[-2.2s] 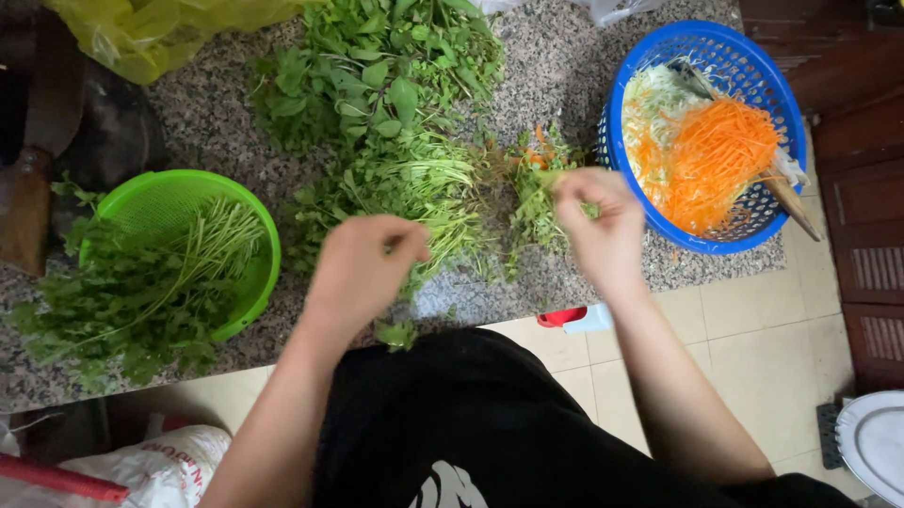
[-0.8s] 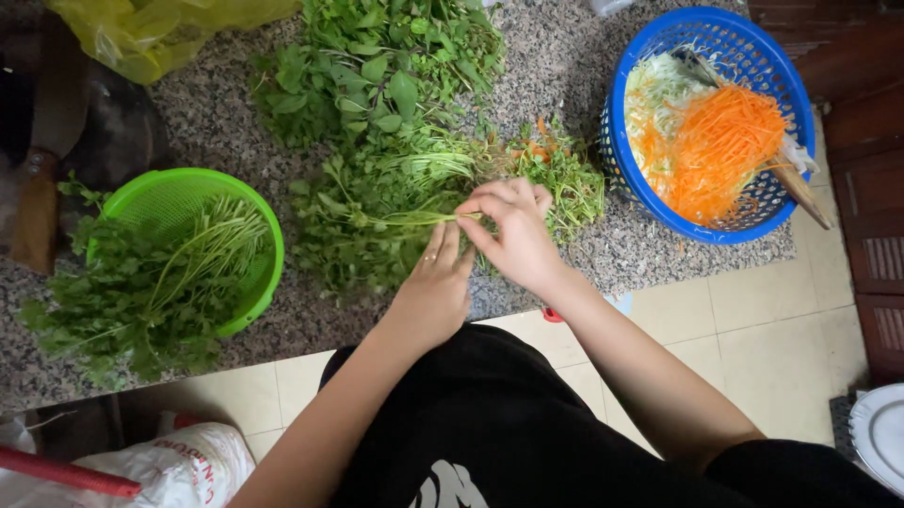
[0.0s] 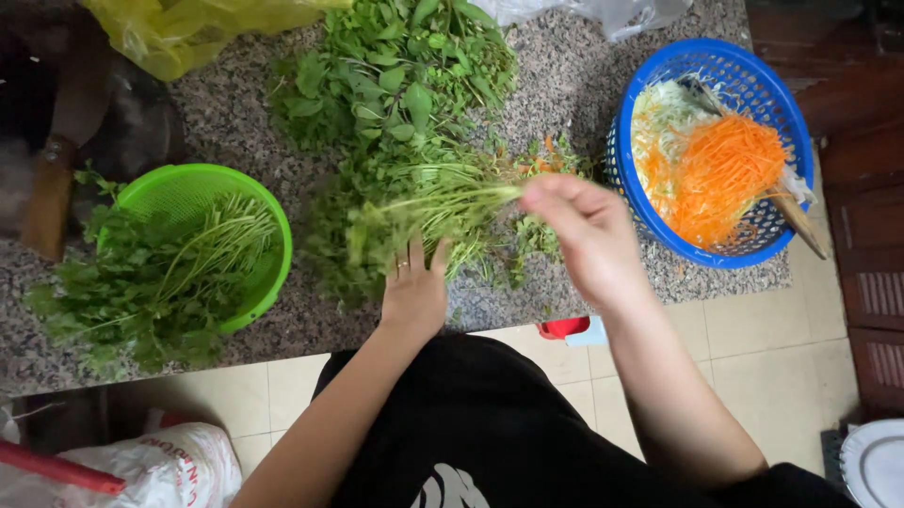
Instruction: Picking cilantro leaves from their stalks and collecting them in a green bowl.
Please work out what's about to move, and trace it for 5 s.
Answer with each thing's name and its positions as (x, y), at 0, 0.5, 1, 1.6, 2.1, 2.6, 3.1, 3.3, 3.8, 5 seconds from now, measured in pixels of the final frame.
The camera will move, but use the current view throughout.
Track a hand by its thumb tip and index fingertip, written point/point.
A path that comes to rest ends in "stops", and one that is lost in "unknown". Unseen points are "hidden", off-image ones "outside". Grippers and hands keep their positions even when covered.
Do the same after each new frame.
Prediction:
cilantro sprig with long stems: (431, 206) (447, 203) (475, 206) (447, 284) (433, 283) (427, 286) (427, 293) (429, 292) (433, 272) (423, 283)
left hand: (434, 286)/(446, 235) (501, 326)/(492, 290) (354, 200)/(379, 176) (489, 211)/(513, 263) (467, 230)/(488, 265) (466, 242)/(488, 260) (468, 243)/(490, 266) (468, 246)/(492, 265) (460, 241)/(482, 258) (467, 225)/(461, 248)
right hand: (530, 195)/(517, 194) (538, 205)/(534, 201) (565, 213)/(558, 202) (528, 242)/(518, 238) (518, 236)/(512, 231) (496, 244)/(491, 226) (495, 244)/(491, 236) (499, 241)/(494, 243) (508, 232)/(499, 227) (505, 231)/(496, 232)

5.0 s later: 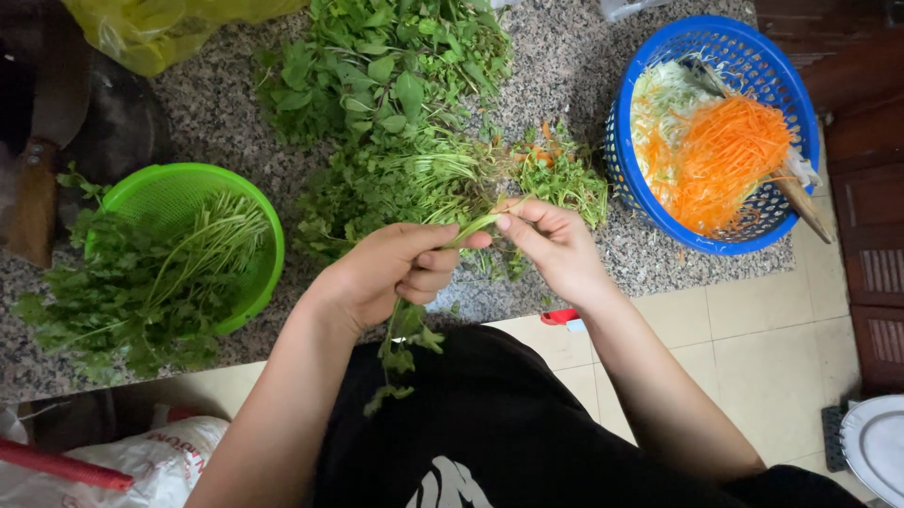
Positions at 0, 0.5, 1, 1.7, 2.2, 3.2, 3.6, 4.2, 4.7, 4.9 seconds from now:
cilantro sprig with long stems: (417, 282) (380, 285) (104, 298) hidden hidden hidden hidden hidden hidden hidden
thin single cilantro stalk: hidden hidden hidden hidden (414, 260) (325, 197) (290, 185) (413, 268) (338, 254) (332, 240)
left hand: (460, 223)/(454, 247) (431, 218)/(446, 235) (159, 227)/(157, 232) (425, 265)/(435, 260) (416, 235)/(426, 235) (320, 193)/(340, 193) (294, 196)/(308, 195) (412, 261)/(430, 246) (347, 238)/(359, 233) (336, 237)/(360, 238)
right hand: (500, 225)/(491, 227) (553, 190)/(543, 192) (538, 224)/(543, 219) (465, 255)/(467, 252) (463, 244)/(463, 240) (476, 263)/(473, 259) (478, 257)/(469, 255) (437, 270)/(437, 259) (417, 302)/(424, 293) (417, 297)/(418, 288)

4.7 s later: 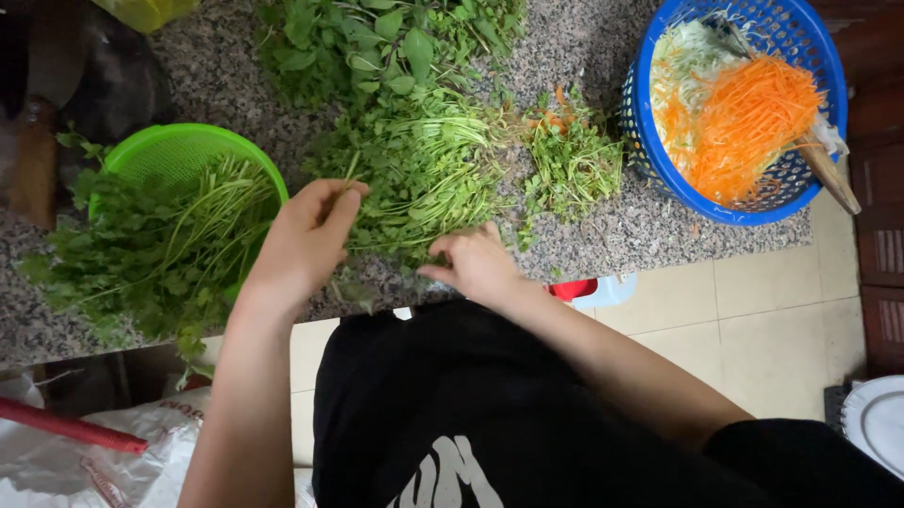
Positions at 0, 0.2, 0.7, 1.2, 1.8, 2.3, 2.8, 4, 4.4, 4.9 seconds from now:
thin single cilantro stalk: (343, 219) (337, 205) (369, 244) (153, 225) hidden hidden hidden hidden hidden hidden
cilantro sprig with long stems: hidden hidden hidden hidden hidden hidden hidden (423, 185) (423, 186) (453, 148)
left hand: (353, 202)/(365, 197) (342, 201)/(366, 203) (364, 220)/(388, 210) (177, 235)/(163, 186) (257, 248)/(194, 177) (222, 240)/(192, 183) (422, 190)/(427, 189) (481, 261)/(494, 220) (485, 258)/(484, 214) (481, 262)/(454, 208)
right hand: (424, 272)/(431, 263) (424, 267)/(425, 258) (401, 258)/(401, 246) (440, 239)/(436, 232) (472, 218)/(469, 216) (488, 209)/(484, 207) (497, 204)/(492, 200) (473, 180)/(478, 181) (473, 178)/(478, 177) (537, 122)/(524, 132)

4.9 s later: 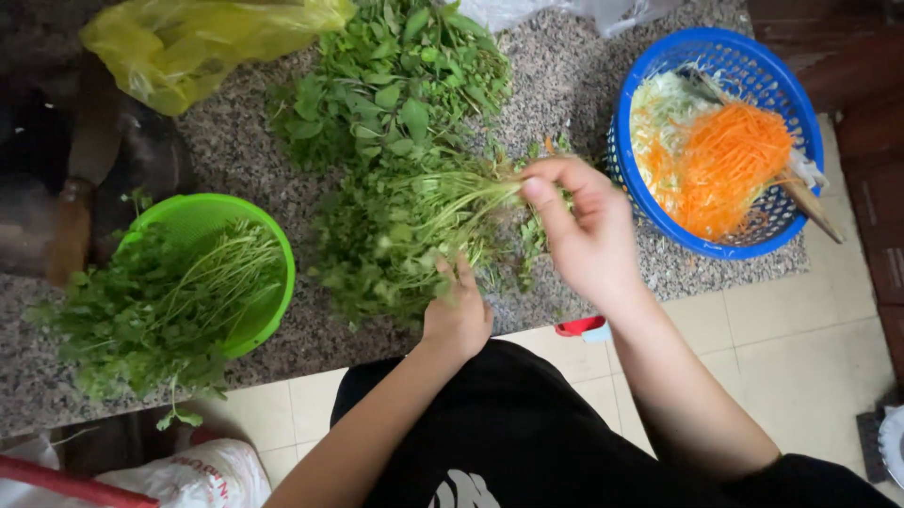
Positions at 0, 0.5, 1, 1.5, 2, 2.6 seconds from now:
cilantro sprig with long stems: (449, 212) (477, 224) (463, 239) (463, 238) (444, 251) (161, 283)
left hand: (485, 307)/(456, 255) (433, 246)/(462, 252) (448, 249)/(466, 253) (481, 245)/(484, 223) (484, 238)/(487, 230) (215, 259)/(214, 252)
right hand: (523, 186)/(512, 195) (560, 186)/(544, 201) (526, 221)/(520, 219) (522, 230)/(512, 223) (508, 231)/(501, 226) (583, 222)/(601, 213)

